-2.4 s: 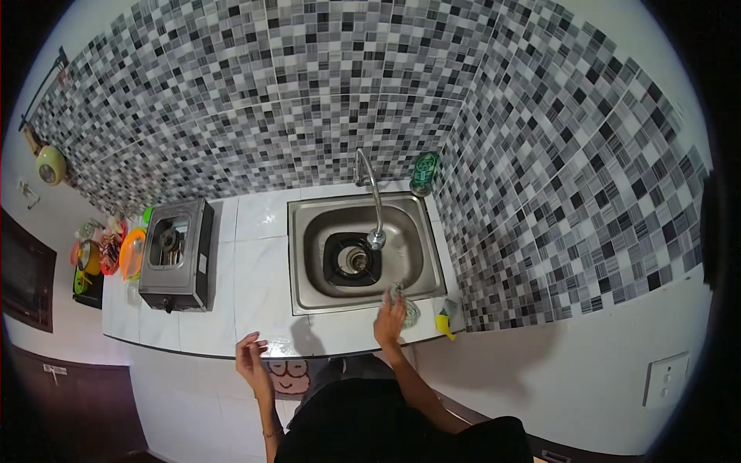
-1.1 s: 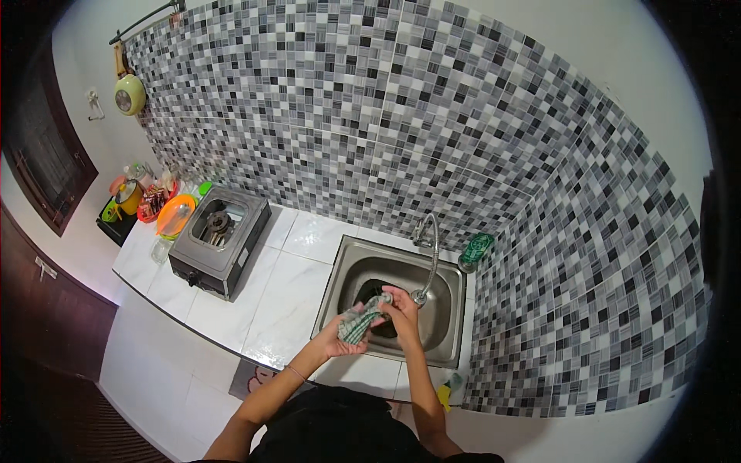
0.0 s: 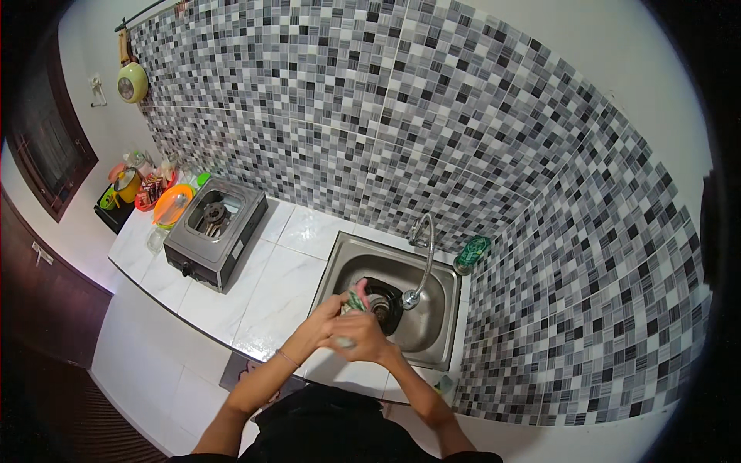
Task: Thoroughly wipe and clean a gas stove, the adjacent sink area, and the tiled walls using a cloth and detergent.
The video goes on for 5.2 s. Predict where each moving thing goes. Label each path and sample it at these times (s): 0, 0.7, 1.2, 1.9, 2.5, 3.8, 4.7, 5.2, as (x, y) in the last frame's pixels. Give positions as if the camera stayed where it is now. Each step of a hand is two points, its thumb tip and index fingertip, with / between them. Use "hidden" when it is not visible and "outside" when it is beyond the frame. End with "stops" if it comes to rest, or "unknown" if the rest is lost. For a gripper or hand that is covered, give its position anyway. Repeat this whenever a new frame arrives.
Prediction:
green and white checked cloth: (352, 310) (384, 287) (382, 270) (397, 267) (373, 275) (374, 281) (409, 314) (423, 420)
left hand: (355, 291)/(365, 282) (410, 323)/(393, 316) (390, 301)/(380, 297) (378, 208)/(404, 244) (384, 235)/(385, 239) (380, 310)/(368, 301) (384, 308)/(381, 301) (443, 391)/(453, 375)
right hand: (319, 346)/(331, 338) (357, 256)/(371, 263) (374, 231)/(377, 245) (350, 266)/(369, 270) (337, 318)/(360, 313) (372, 233)/(373, 256) (465, 296)/(464, 318) (481, 378)/(462, 352)

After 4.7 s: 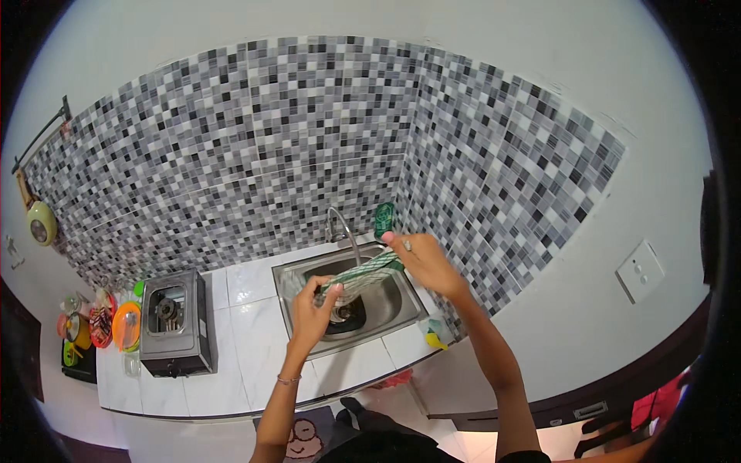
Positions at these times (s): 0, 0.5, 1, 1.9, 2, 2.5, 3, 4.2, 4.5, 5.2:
green and white checked cloth: (359, 277) (428, 336) (445, 307) (466, 304) (460, 291) (442, 300) (453, 255) (498, 236) (513, 183) (416, 243)
left hand: (340, 286)/(334, 285) (422, 306)/(422, 295) (429, 294)/(420, 273) (417, 290)/(420, 267) (406, 281)/(403, 270) (397, 248)/(399, 272) (435, 248)/(440, 249) (520, 260)/(521, 231) (522, 210)/(535, 194) (430, 248)/(423, 241)
right hand: (386, 234)/(400, 254) (436, 272)/(413, 272) (484, 295)/(470, 287) (500, 301)/(500, 276) (501, 301)/(502, 278) (494, 265)/(479, 271) (457, 310)/(450, 279) (506, 255)/(536, 241) (510, 265)/(533, 250) (525, 269)/(543, 255)

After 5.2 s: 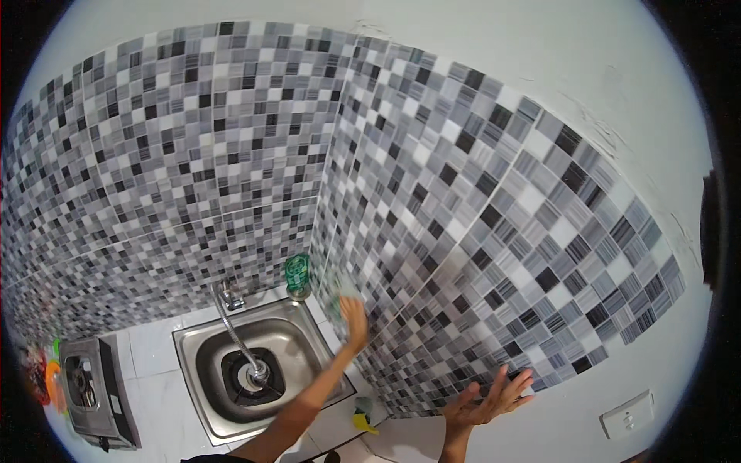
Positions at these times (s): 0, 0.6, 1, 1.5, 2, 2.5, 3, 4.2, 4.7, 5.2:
green and white checked cloth: (340, 296) (326, 207) (315, 280) (327, 324) (401, 274) (336, 322) (391, 346) (480, 313) (351, 336) (385, 386)
left hand: (357, 303)/(350, 293) (347, 214)/(334, 191) (329, 279)/(320, 276) (332, 313)/(326, 314) (428, 294)/(422, 266) (364, 319)/(352, 300) (428, 368)/(420, 340) (510, 376)/(525, 336) (360, 328)/(360, 329) (379, 354)/(406, 360)
right hand: (478, 384)/(507, 367) (488, 376)/(511, 362) (491, 377)/(518, 365) (493, 380)/(520, 366) (484, 372)/(506, 357) (481, 384)/(492, 367) (471, 386)/(480, 368) (561, 342)/(589, 297) (508, 352)/(508, 327) (507, 353)/(507, 329)

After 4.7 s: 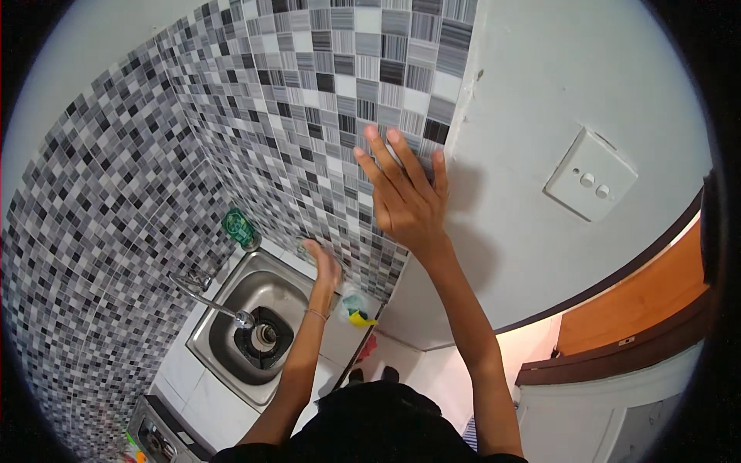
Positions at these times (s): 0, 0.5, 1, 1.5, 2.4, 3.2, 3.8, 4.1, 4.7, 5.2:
green and white checked cloth: (308, 251) (361, 277) (357, 243) (291, 35) (330, 52) (306, 63) (296, 190) (278, 64) (242, 171) (202, 86)
left hand: (306, 239)/(316, 242) (335, 252)/(366, 245) (378, 239)/(391, 217) (343, 52)/(314, 0) (376, 86)/(357, 32) (332, 81)/(316, 41) (318, 173)/(298, 147) (313, 90)/(289, 46) (257, 156)/(238, 155) (226, 89)/(208, 68)
right hand: (389, 174)/(364, 150) (385, 174)/(363, 152) (372, 193)/(367, 151) (382, 196)/(402, 127) (381, 225)/(408, 151) (363, 210)/(387, 133) (327, 199)/(343, 132) (342, 197)/(358, 150) (369, 190)/(373, 159) (379, 195)/(382, 163)

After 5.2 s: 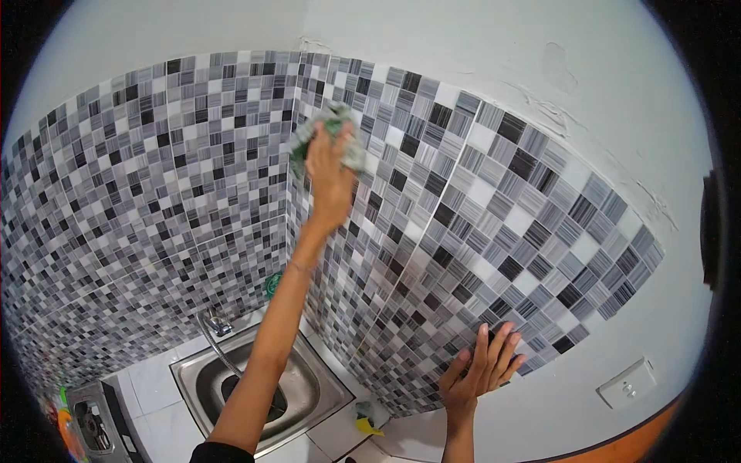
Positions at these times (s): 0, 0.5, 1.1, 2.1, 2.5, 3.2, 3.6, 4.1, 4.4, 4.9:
green and white checked cloth: (329, 145) (309, 291) (367, 361) (259, 203) (71, 158) (234, 206) (186, 117) (249, 301) (272, 270) (291, 244)
left hand: (352, 164)/(343, 129) (319, 277)/(307, 274) (358, 338)/(361, 352) (117, 325)/(104, 305) (103, 215)/(66, 196) (97, 227)/(77, 208) (89, 231)/(72, 210) unknown
right hand: (469, 352)/(485, 327) (470, 345)/(485, 321) (463, 337)/(474, 312) (272, 205)/(261, 200) (73, 191)/(49, 164) (216, 221)/(239, 193) (172, 138)/(192, 101) (235, 299)/(249, 280) (249, 269)/(265, 259) (270, 246)/(287, 237)

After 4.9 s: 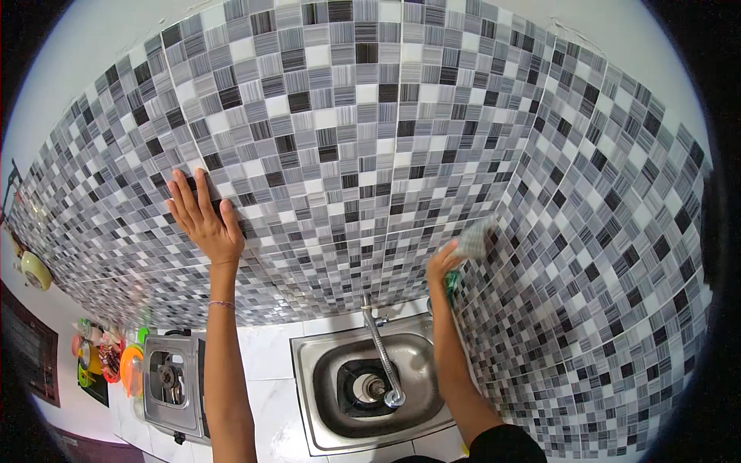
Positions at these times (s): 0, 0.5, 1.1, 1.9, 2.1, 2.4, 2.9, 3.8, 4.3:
green and white checked cloth: (471, 242) (471, 112) (387, 302) (402, 108) (312, 37) (327, 233) (334, 57) (379, 63) (268, 177)
right hand: (449, 239)/(467, 232) (458, 143)/(484, 105) (386, 315)/(385, 300) (381, 116)/(413, 76) (283, 56)/outside (328, 245)/(315, 225) (313, 80)/(320, 31) (353, 75)/(371, 24) (261, 205)/(236, 181)

